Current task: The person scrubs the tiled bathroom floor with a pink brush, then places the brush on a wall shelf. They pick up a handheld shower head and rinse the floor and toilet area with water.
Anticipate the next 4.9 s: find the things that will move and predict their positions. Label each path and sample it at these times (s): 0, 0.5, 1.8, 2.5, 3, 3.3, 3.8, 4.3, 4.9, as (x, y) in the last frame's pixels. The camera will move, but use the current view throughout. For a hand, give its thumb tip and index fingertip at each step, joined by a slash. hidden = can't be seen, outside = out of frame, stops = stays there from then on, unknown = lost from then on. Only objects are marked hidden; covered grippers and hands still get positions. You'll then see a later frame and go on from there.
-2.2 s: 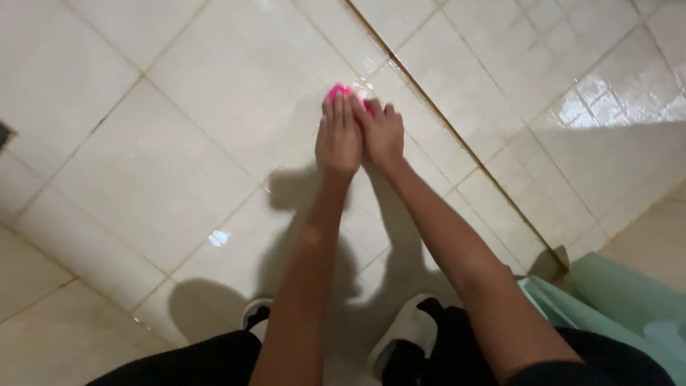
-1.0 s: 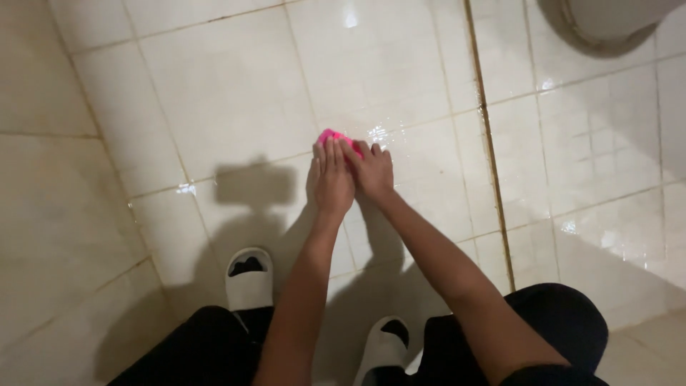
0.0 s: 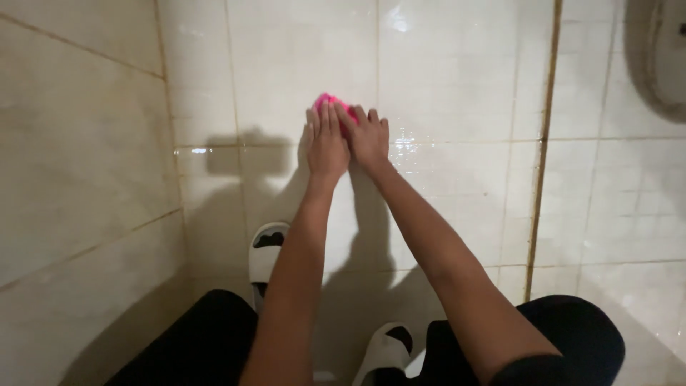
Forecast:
pink scrub brush: (336, 109) (294, 150) (398, 108) (396, 134) (410, 138) (437, 115) outside hidden hidden
left hand: (340, 137)/(330, 101) (305, 174)/(285, 145) (396, 126)/(393, 95) (397, 153)/(393, 122) (401, 156)/(403, 123) (415, 128)/(426, 100) (487, 20)/outside unknown
right hand: (346, 132)/(336, 101) (306, 167)/(292, 142) (405, 129)/(400, 100) (401, 152)/(409, 120) (428, 155)/(428, 143) (450, 133)/(450, 125) outside unknown

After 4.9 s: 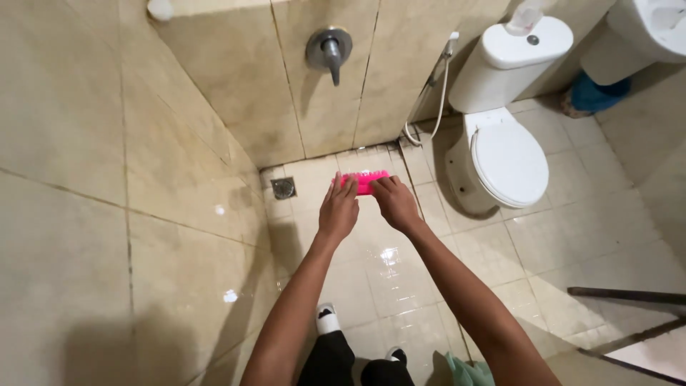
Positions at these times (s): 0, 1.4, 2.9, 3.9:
pink scrub brush: (364, 182) (393, 67) outside outside
left hand: (354, 200)/(354, 178) (397, 60)/(398, 48) outside outside
right hand: (375, 193)/(370, 184) (433, 64)/(427, 48) outside outside

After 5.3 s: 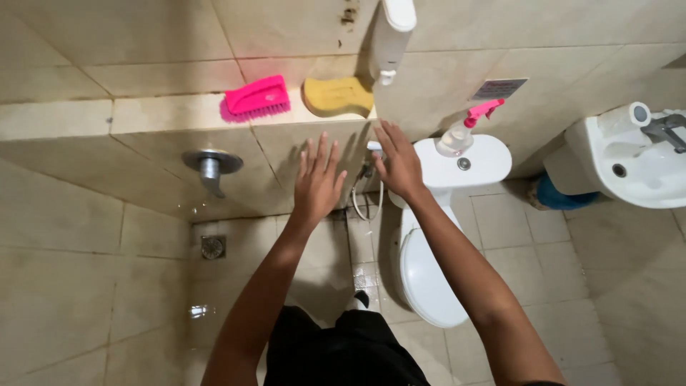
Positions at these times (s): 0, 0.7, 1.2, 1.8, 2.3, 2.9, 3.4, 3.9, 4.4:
white handheld sprayer with hose: (373, 151) (373, 151) (373, 151) (374, 148) (377, 139) (384, 166) (381, 171) (397, 171) (423, 167)
left hand: (344, 173)/(335, 142) (387, 190)/(377, 162) (395, 175)/(382, 160) (383, 152)/(375, 145) (376, 150)/(367, 138) (388, 167)/(382, 159) (389, 173)/(384, 167) (405, 177)/(403, 166) (440, 177)/(438, 160)
right hand: (375, 156)/(375, 125) (403, 171)/(411, 148) (390, 163)/(397, 143) (380, 146)/(380, 132) (382, 137)/(382, 126) (382, 163)/(389, 156) (381, 176)/(388, 166) (390, 193)/(395, 171) (420, 196)/(419, 180)

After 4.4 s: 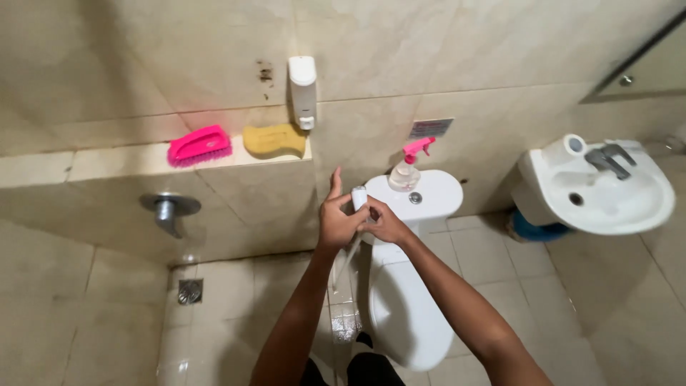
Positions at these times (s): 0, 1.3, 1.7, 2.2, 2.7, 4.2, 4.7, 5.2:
white handheld sprayer with hose: (360, 199) (267, 347) outside outside (336, 349) (409, 371) outside outside
left hand: (362, 207)/(360, 191) outside/(258, 371) outside outside (373, 381)/(332, 378) (436, 377)/outside outside outside
right hand: (357, 227)/(357, 212) (274, 367)/(255, 350) outside outside (344, 362)/(337, 354) outside/(426, 376) outside outside

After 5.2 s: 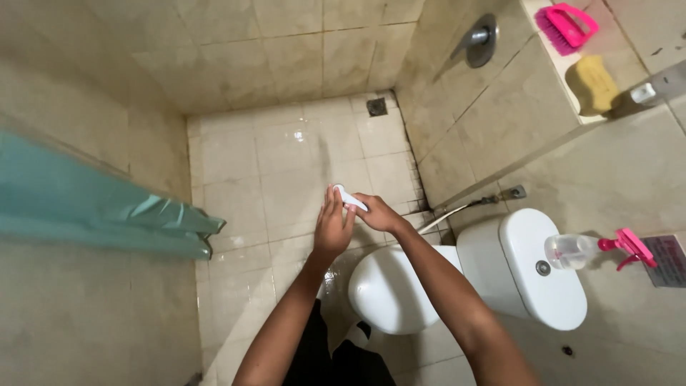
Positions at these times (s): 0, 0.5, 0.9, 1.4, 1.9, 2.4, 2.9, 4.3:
white handheld sprayer with hose: (349, 198) (371, 172) (384, 167) (407, 174) (454, 202) (491, 217) (459, 212) (348, 217)
left hand: (352, 208)/(335, 187) (369, 177)/(360, 158) (381, 173)/(376, 152) (409, 182)/(398, 154) (459, 210)/(445, 183) (499, 221)/(485, 195) (462, 221)/(447, 195) (358, 232)/(331, 214)
right hand: (348, 208)/(344, 200) (366, 180)/(366, 176) (376, 178)/(379, 165) (402, 182)/(407, 165) (450, 210)/(449, 196) (485, 223)/(485, 211) (457, 219)/(452, 207) (349, 226)/(334, 216)

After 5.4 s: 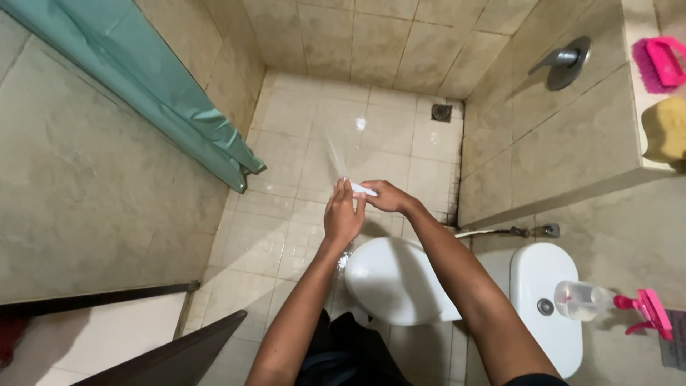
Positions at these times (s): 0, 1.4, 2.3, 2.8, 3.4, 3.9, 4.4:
white handheld sprayer with hose: (359, 189) (351, 261) (351, 259) (346, 253) (357, 247) (365, 249) (362, 253)
left hand: (363, 196)/(346, 179) (351, 270)/(337, 250) (355, 267)/(334, 255) (352, 261)/(328, 248) (363, 255)/(340, 241) (370, 259)/(345, 245) (367, 260)/(343, 246)
right hand: (356, 196)/(355, 194) (350, 271)/(347, 259) (354, 267)/(350, 262) (347, 262)/(341, 256) (358, 257)/(351, 248) (364, 265)/(360, 251) (365, 268)/(356, 253)

